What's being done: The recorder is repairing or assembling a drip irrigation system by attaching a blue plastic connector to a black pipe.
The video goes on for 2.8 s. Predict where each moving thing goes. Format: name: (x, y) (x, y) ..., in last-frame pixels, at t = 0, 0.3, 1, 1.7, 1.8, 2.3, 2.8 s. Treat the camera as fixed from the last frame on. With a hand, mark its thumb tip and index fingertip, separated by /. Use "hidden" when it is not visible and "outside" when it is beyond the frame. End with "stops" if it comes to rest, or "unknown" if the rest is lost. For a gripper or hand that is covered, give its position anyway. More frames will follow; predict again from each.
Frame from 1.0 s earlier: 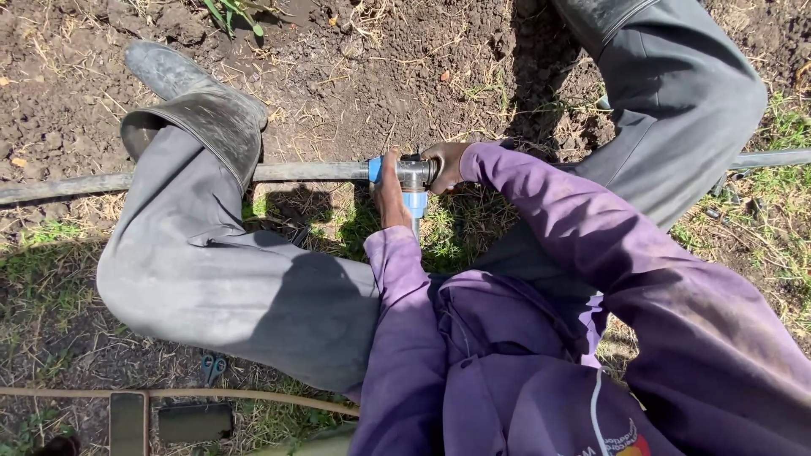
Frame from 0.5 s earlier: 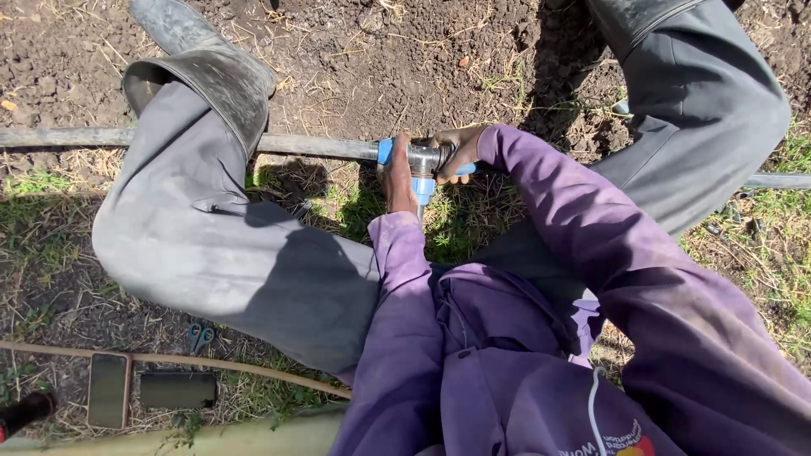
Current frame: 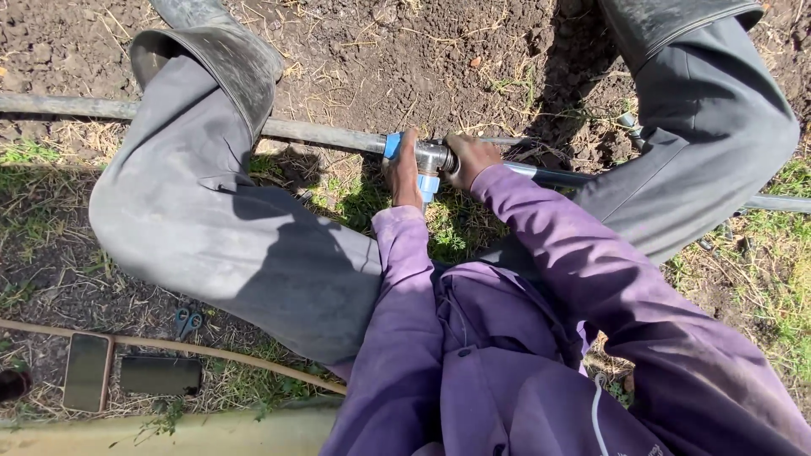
black and blue tee connector: (422, 157) (424, 151) (440, 144) (432, 143) (431, 152) (421, 155) (419, 156)
left hand: (416, 126)/(392, 151) (418, 127)/(397, 149) (423, 123)/(429, 134) (422, 126)/(428, 132) (421, 128)/(428, 134) (408, 131)/(402, 146) (407, 126)/(392, 142)
right hand: (448, 173)/(444, 144) (449, 176)/(442, 145) (458, 162)/(463, 134) (463, 169)/(462, 146) (456, 161)/(459, 136) (454, 184)/(444, 153) (450, 167)/(446, 137)

